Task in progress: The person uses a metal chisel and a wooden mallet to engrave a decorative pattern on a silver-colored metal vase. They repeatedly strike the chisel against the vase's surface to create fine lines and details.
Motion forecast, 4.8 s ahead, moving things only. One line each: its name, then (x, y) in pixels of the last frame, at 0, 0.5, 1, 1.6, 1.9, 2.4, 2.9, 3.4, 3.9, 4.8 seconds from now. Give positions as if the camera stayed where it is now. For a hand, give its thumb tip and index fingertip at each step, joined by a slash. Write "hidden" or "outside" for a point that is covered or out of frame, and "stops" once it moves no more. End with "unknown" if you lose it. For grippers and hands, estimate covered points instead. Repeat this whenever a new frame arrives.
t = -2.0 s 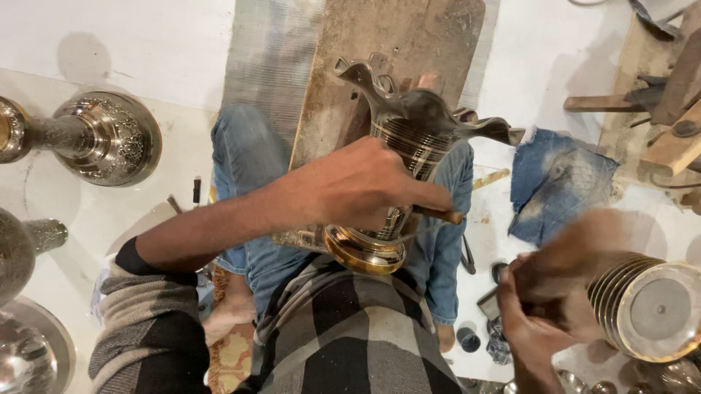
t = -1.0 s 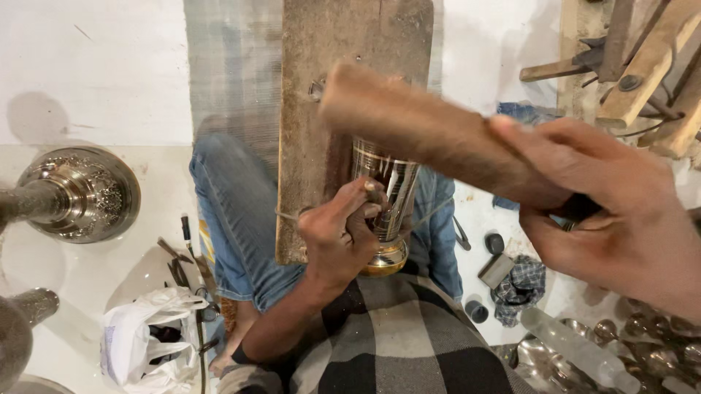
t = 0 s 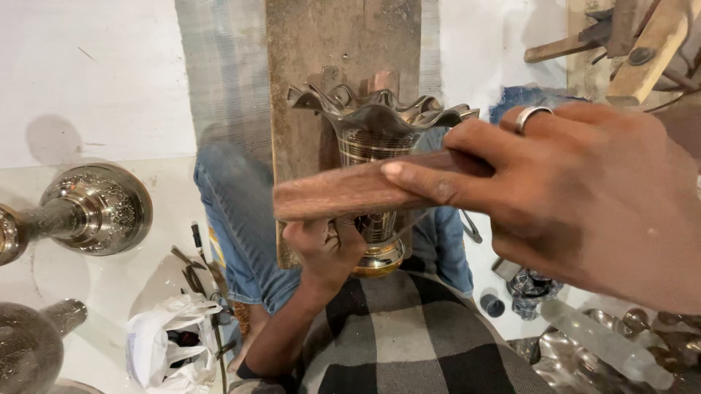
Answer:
wooden mallet: (389, 184) (332, 172) (454, 185) (523, 180) (483, 218) (492, 259) (530, 186) (424, 153) (414, 138) (435, 177)
metal chisel: (369, 193) (378, 183) (388, 174) (405, 177) (407, 185) (404, 205) (401, 186) (390, 178) (377, 168) (399, 176)
left hand: (350, 201)/(356, 197) (338, 213)/(345, 199) (370, 199)/(392, 162) (346, 186)/(409, 162) (355, 177)/(411, 171) (365, 183)/(422, 196) (335, 193)/(398, 174) (346, 197)/(360, 162) (346, 202)/(372, 155) (350, 195)/(395, 172)
right hand: (486, 194)/(381, 162) (447, 190)/(393, 144) (428, 233)/(454, 188) (479, 241)/(505, 200) (460, 247)/(483, 221) (433, 261)/(447, 248) (485, 234)/(507, 207) (502, 180)/(474, 130) (450, 193)/(457, 132) (477, 222)/(497, 171)

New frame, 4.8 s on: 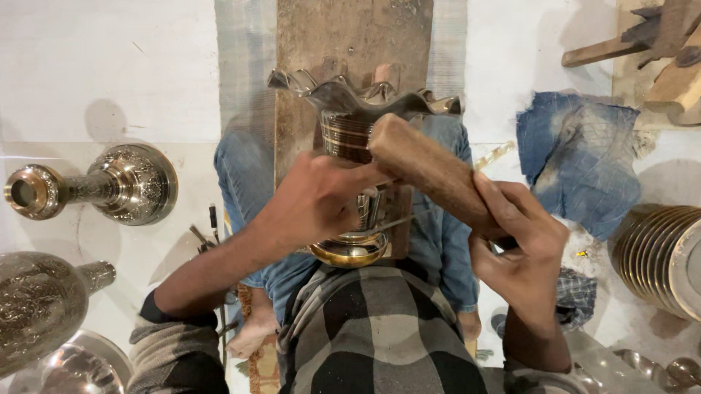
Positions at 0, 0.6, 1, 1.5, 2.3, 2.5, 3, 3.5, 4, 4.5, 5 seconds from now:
wooden mallet: (440, 178) (475, 228) (453, 219) (476, 249) (490, 255) (480, 232) (462, 174) (447, 91) (449, 141) (484, 202) (563, 230)
metal chisel: (400, 174) (415, 180) (415, 195) (409, 205) (412, 198) (410, 189) (382, 181) (351, 172) (362, 169) (401, 181) (415, 190)
left hand: (351, 190)/(397, 170) (365, 167)/(432, 170) (391, 172)/(439, 189) (388, 182)/(431, 199) (374, 175)/(418, 186) (362, 175)/(426, 180) (345, 175)/(388, 152) (342, 180)/(349, 154) (348, 179)/(358, 156) (368, 186)/(403, 170) (365, 168)/(431, 175)
right hand: (482, 230)/(505, 177) (433, 262)/(471, 224) (420, 255)/(462, 219) (424, 261)/(449, 246) (436, 267)/(460, 250) (451, 268)/(479, 239) (516, 225)/(523, 161) (530, 189)/(483, 89) (532, 217)/(489, 116) (524, 248)/(544, 186) (498, 257)/(526, 235)

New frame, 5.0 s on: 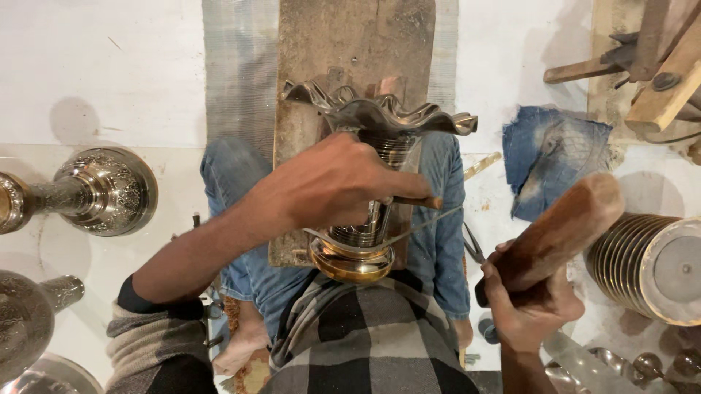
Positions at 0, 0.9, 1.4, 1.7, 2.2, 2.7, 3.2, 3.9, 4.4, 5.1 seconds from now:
wooden mallet: (551, 239) (511, 170) (445, 135) (440, 133) (453, 128) (449, 162) (553, 190) (488, 278) (516, 242) (499, 220)
metal chisel: (414, 200) (396, 169) (350, 169) (350, 170) (360, 169) (388, 178) (414, 187) (427, 227) (398, 159) (404, 184)
left hand: (364, 178)/(430, 186) (363, 190)/(394, 160) (349, 183)/(357, 158) (356, 181)/(365, 166) (360, 174)/(367, 156) (365, 185)/(380, 157) (377, 192)/(416, 179) (404, 201)/(445, 223) (376, 189)/(397, 149) (364, 183)/(409, 166)
right hand: (490, 265)/(517, 243) (544, 232)/(528, 154) (576, 192)/(482, 132) (550, 186)/(455, 120) (565, 200)/(500, 90) (560, 214)/(511, 132) (542, 257)/(563, 194) (475, 298)/(507, 280) (465, 275)/(490, 248) (456, 256)/(467, 243)

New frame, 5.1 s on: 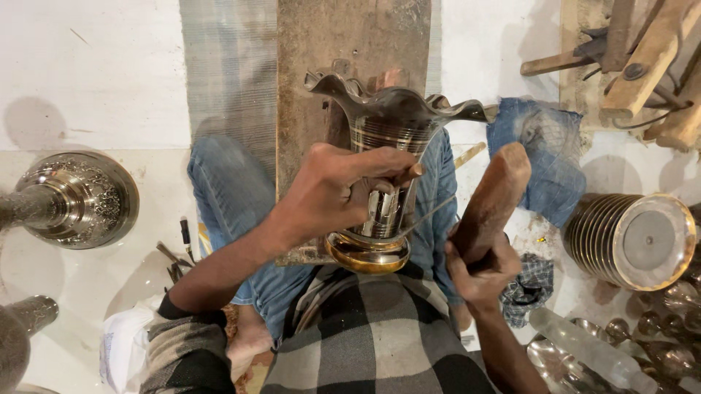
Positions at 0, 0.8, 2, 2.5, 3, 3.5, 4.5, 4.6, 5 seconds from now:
wooden mallet: (490, 206) (462, 152) (399, 108) (449, 158) (529, 216) (536, 285) (467, 118) (451, 119) (427, 130)
metal chisel: (406, 175) hidden (371, 173) (405, 190) (437, 205) (439, 229) (402, 155) (391, 152) (373, 150)
left hand: (365, 176)/(413, 157) (365, 177)/(395, 156) (368, 180)/(377, 166) (377, 188)/(408, 163) (397, 198)/(444, 197) (415, 205)/(445, 225) (389, 172)/(404, 145) (385, 172)/(395, 143) (383, 180)/(386, 153)
right hand: (451, 244)/(461, 230) (553, 214)/(515, 151) (519, 173)/(433, 100) (527, 202)/(494, 134) (509, 246)/(529, 220) (492, 279)/(521, 259) (550, 175)/(517, 118) (543, 166)/(505, 88) (533, 151)/(468, 85)

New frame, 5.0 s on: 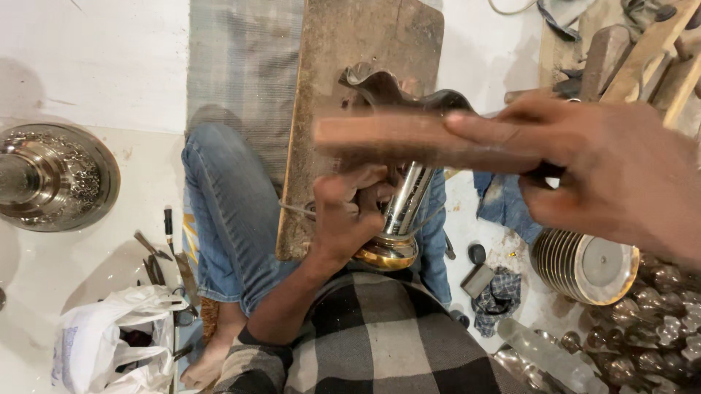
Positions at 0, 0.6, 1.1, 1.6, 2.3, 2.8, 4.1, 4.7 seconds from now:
wooden mallet: (433, 140) (554, 80) (471, 250) (492, 289) (488, 262) (452, 130) (492, 205) (525, 329)
metal chisel: (377, 155) (352, 148) (447, 213) (438, 239) (429, 198) (387, 176) (433, 207) (432, 249)
left hand: (384, 185)/(391, 158) (369, 167)/(363, 140) (417, 204)/(461, 210) (422, 218)/(441, 247) (392, 191)/(442, 188) (378, 183)/(393, 161) (389, 196)/(445, 200) (412, 215)/(429, 243)
right hand: (526, 168)/(476, 103) (530, 163)/(552, 84) (436, 270)/(440, 268) (441, 279)/(447, 280) (439, 272)/(446, 275) (458, 192)/(476, 179) (485, 246)/(496, 242) (463, 279)/(463, 292)

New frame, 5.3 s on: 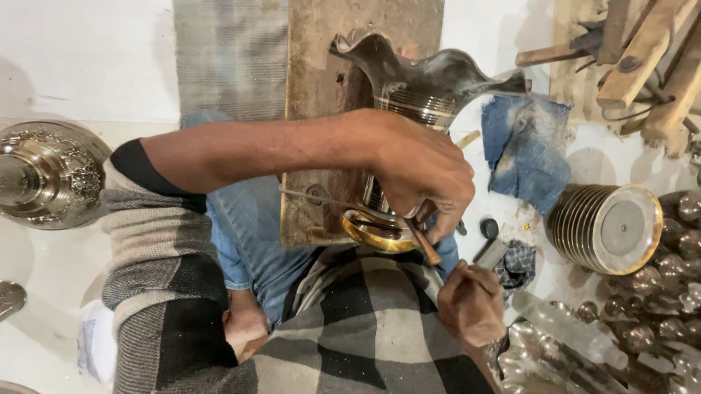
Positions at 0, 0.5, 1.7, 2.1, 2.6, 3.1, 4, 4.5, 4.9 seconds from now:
wooden mallet: (476, 309) (458, 238) (472, 232) (441, 171) (394, 140) (492, 118) (464, 245) (497, 311) (479, 276)
metal chisel: (422, 241) (454, 195) (420, 196) (377, 173) (374, 181) (401, 179) (427, 224) (427, 240) (426, 168)
left hand: (409, 222)/(427, 237) (411, 188)/(450, 187) (386, 177)/(437, 185) (360, 194)/(375, 161) (355, 186)/(370, 168) (364, 192)/(404, 167) (408, 197)/(437, 217) (404, 208)/(430, 233) (419, 159)/(452, 156)
right hand: (455, 261)/(462, 267) (414, 250)/(419, 252) (452, 245)/(461, 244) (447, 216)/(462, 201) (499, 165)/(506, 141) (475, 186)/(485, 173) (425, 251)/(435, 247) (434, 255)/(441, 263) (413, 251)/(428, 237)

